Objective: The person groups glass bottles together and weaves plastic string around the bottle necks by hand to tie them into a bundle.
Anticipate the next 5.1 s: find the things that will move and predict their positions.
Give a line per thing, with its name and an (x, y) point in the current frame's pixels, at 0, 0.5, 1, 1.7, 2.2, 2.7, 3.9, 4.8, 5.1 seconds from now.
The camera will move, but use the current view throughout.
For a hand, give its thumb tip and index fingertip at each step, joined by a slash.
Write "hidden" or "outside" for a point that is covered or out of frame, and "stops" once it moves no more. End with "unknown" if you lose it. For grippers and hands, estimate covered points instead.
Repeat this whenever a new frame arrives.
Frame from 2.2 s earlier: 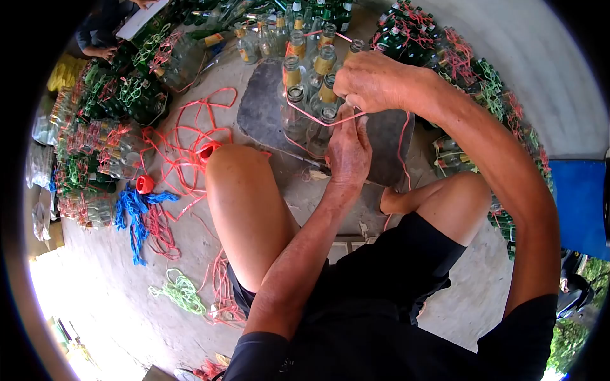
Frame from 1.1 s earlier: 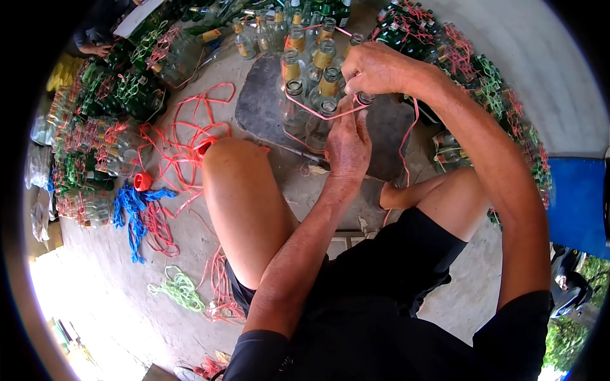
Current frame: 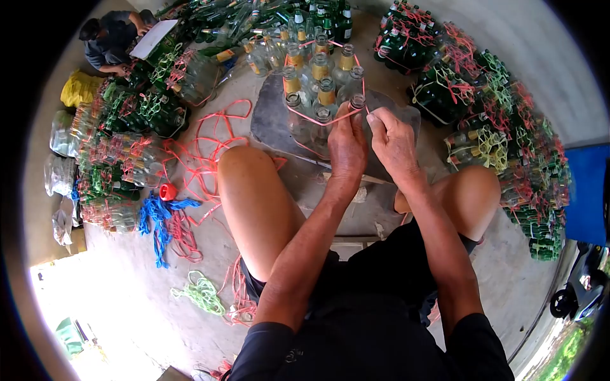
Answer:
pink plastic string: (351, 113) (355, 118) (349, 117) (327, 123) (330, 122) (333, 119) (341, 109) (338, 114) (339, 115)
left hand: (357, 117)/(349, 104) (360, 132)/(358, 129) (350, 128)/(356, 137) (331, 126)/(329, 128) (331, 126)/(332, 134) (336, 124)/(348, 137) (342, 120)/(356, 130) (342, 118)/(356, 128) (343, 124)/(357, 134)
right hand: (373, 115)/(376, 120) (373, 146)/(373, 148) (365, 186)/(365, 183) (346, 111)/(347, 114) (345, 111)/(347, 111) (337, 104)/(336, 99) (336, 75)/(344, 69) (328, 88)/(317, 77) (323, 90)/(313, 77)

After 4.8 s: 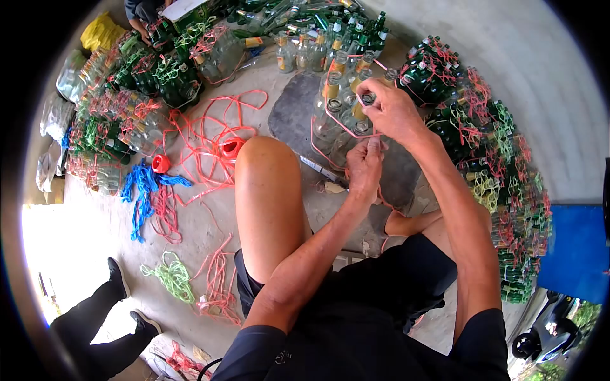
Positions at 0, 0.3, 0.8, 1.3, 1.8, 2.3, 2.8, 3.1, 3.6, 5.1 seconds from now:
pink plastic string: (373, 131) (373, 133) (370, 135) (370, 132) (373, 132) (377, 129) (384, 123) (382, 122) (372, 121) (354, 131)
left hand: (375, 136)/(383, 149) (374, 141)/(383, 154) (370, 151)/(379, 162) (367, 148)/(371, 153) (371, 148)/(375, 153) (372, 144)/(369, 149) (371, 130)/(363, 134) (368, 115)/(358, 116) (357, 111)/(347, 112) (345, 132)/(346, 134)
right hand: (371, 106)/(364, 92) (366, 106)/(361, 91) (364, 107)/(362, 93) (405, 125)/(404, 104) (407, 139)/(410, 108) (388, 132)/(380, 102) (391, 131)/(384, 104) (393, 130)/(384, 110) (388, 129)/(382, 104) (385, 127)/(378, 102)

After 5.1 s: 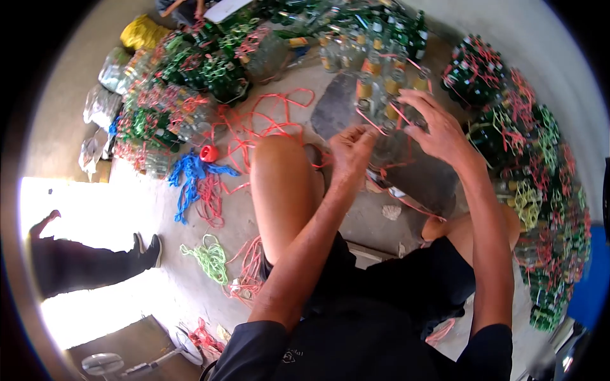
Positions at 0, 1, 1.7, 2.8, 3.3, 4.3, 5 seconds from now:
pink plastic string: (383, 129) (372, 123) (375, 122) (388, 116) (391, 113) stops
left hand: (374, 130)/(376, 132) (375, 125)/(376, 129) (374, 124)/(374, 135) (376, 119)/(381, 127) (378, 118)/(382, 131) (372, 120)/(377, 124) (360, 112)/(356, 114)
right hand: (412, 125)/(404, 99) (400, 117)/(378, 123) (400, 116)/(380, 122) (408, 101)/(407, 94) (408, 92)/(410, 89) (408, 87)/(404, 87) (416, 127)/(413, 123)

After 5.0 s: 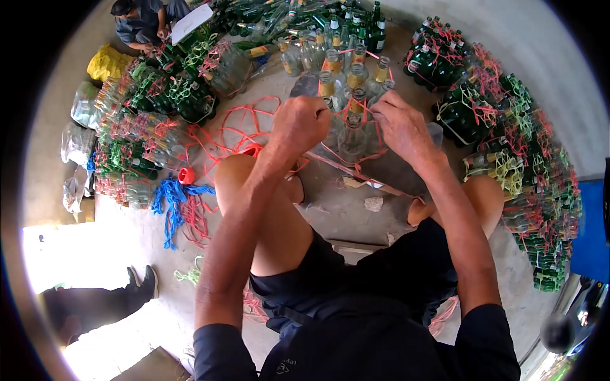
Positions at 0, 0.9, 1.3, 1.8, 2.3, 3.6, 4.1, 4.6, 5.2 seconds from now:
bundle of clear glass bottles with yellow labels: (354, 105) (353, 105) (353, 104) (355, 105) (360, 108) (340, 105) stops
pink plastic string: (355, 108) (353, 107) (353, 108) (355, 108) (367, 116) (349, 124) (350, 121) (358, 116) (363, 111)
left hand: (323, 111)/(319, 113) (321, 91)/(320, 90) (315, 101)/(317, 102) (318, 106)/(322, 106) (353, 127)/(353, 123) (349, 121)/(350, 124) (349, 118)/(352, 125) (352, 117)/(355, 124) (354, 114)/(359, 120)
right hand: (380, 116)/(377, 113) (384, 117)/(379, 113) (382, 118)/(378, 107) (388, 121)/(385, 104) (410, 105)/(401, 88) (368, 113)/(347, 122) (370, 111)/(361, 118) (379, 108)/(380, 102) (384, 92)/(388, 89)

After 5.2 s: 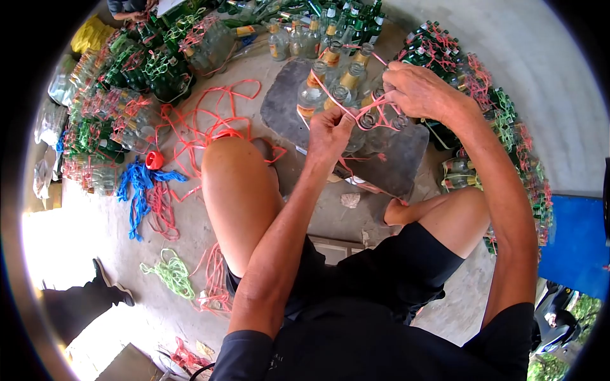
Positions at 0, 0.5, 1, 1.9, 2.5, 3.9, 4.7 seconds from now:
bundle of clear glass bottles with yellow labels: (348, 97) (348, 97) (348, 97) (356, 99) (362, 100) (357, 108) (354, 102)
pink plastic string: (367, 109) (368, 106) (365, 104) (361, 108) (364, 107) (354, 107) (356, 108)
left hand: (356, 110)/(360, 117) (354, 111)/(359, 118) (353, 110)/(359, 116) (342, 114)/(341, 117) (332, 103)/(327, 103) (326, 83)/(318, 80) (324, 95)/(322, 95)
right hand: (393, 92)/(398, 90) (393, 87)/(397, 84) (389, 82)/(391, 87) (387, 118)/(394, 115) (389, 123)/(395, 120) (388, 125)/(393, 115) (397, 125)/(404, 117)

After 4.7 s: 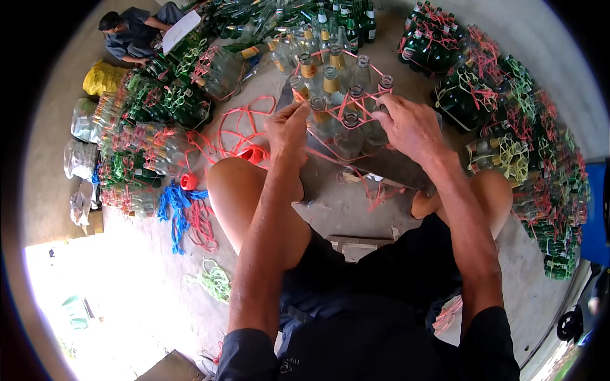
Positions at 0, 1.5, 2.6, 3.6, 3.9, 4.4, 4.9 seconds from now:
pink plastic string: (340, 107) (331, 125) (328, 123) (339, 109) stops
left hand: (307, 102)/(306, 102) (340, 129)/(343, 126) (332, 124)/(342, 133) (330, 121)/(344, 130) (329, 123)/(342, 128) (327, 124)/(341, 130) (331, 125)/(343, 135)
right hand: (378, 114)/(384, 104) (340, 117)/(336, 123) (347, 117)/(338, 117) (345, 79)/(346, 72) (337, 76)/(335, 70) (326, 77)/(328, 70) (329, 73)/(328, 71)

